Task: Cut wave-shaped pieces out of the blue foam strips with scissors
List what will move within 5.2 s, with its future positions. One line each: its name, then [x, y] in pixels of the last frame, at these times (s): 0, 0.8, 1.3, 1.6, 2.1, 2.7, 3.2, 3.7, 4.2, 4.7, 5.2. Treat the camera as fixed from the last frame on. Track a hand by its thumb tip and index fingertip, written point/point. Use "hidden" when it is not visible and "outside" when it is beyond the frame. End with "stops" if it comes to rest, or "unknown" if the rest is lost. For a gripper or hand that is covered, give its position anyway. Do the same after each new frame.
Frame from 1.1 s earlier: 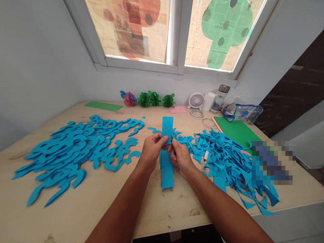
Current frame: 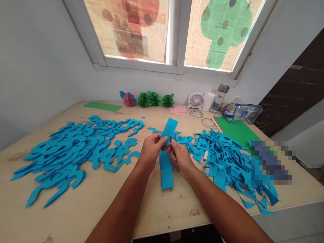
small dark scissors: [171, 140] [171, 140] [170, 142] [169, 145] [168, 145] hidden hidden [174, 149] [175, 151] stops

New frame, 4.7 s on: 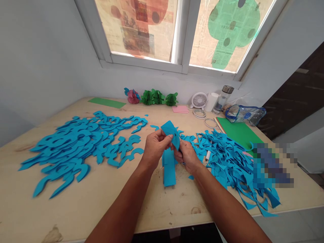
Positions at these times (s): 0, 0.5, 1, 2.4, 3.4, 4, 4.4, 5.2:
blue foam strip: [172, 134] [172, 134] [172, 134] [174, 134] [174, 136] [172, 139] [172, 139] [171, 142]
small dark scissors: [179, 151] [179, 151] [179, 151] [178, 146] hidden [175, 139] stops

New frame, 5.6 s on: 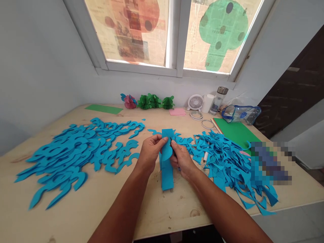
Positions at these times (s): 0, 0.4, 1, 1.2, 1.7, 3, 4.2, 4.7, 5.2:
blue foam strip: [167, 144] [165, 142] [166, 144] [166, 145] [166, 147] [165, 150] [162, 153] stops
small dark scissors: [171, 144] [170, 144] [170, 144] [170, 144] [171, 144] [171, 145] hidden hidden [178, 142]
right hand: [171, 139]/[172, 154] [170, 141]/[168, 154] [171, 139]/[169, 153] [171, 139]/[168, 152] [171, 139]/[170, 152] [169, 139]/[170, 154] [169, 141]/[172, 156] [168, 142]/[172, 155] [180, 135]/[174, 147]

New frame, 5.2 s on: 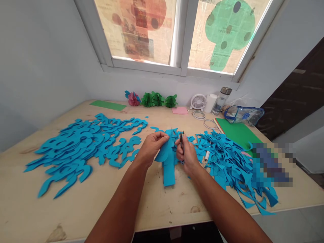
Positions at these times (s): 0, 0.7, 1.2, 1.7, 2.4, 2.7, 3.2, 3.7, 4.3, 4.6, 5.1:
blue foam strip: [165, 148] [170, 141] [166, 131] stops
right hand: [183, 133]/[177, 144] [174, 140]/[178, 143] [180, 135]/[174, 144] [178, 136]/[175, 147] [177, 136]/[174, 146] stops

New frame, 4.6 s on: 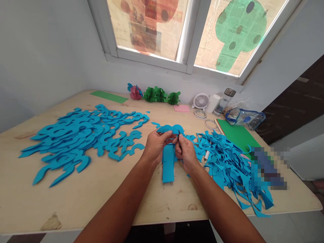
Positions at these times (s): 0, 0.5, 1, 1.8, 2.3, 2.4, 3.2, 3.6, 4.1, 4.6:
left hand: [176, 132]/[172, 132] [174, 131]/[172, 132] [173, 131]/[169, 132] [171, 132]/[169, 134] [172, 131]/[169, 132] [174, 132]/[170, 132] [179, 134]/[171, 138] [179, 133]/[171, 138] [179, 134]/[171, 139] [178, 133]/[172, 136]

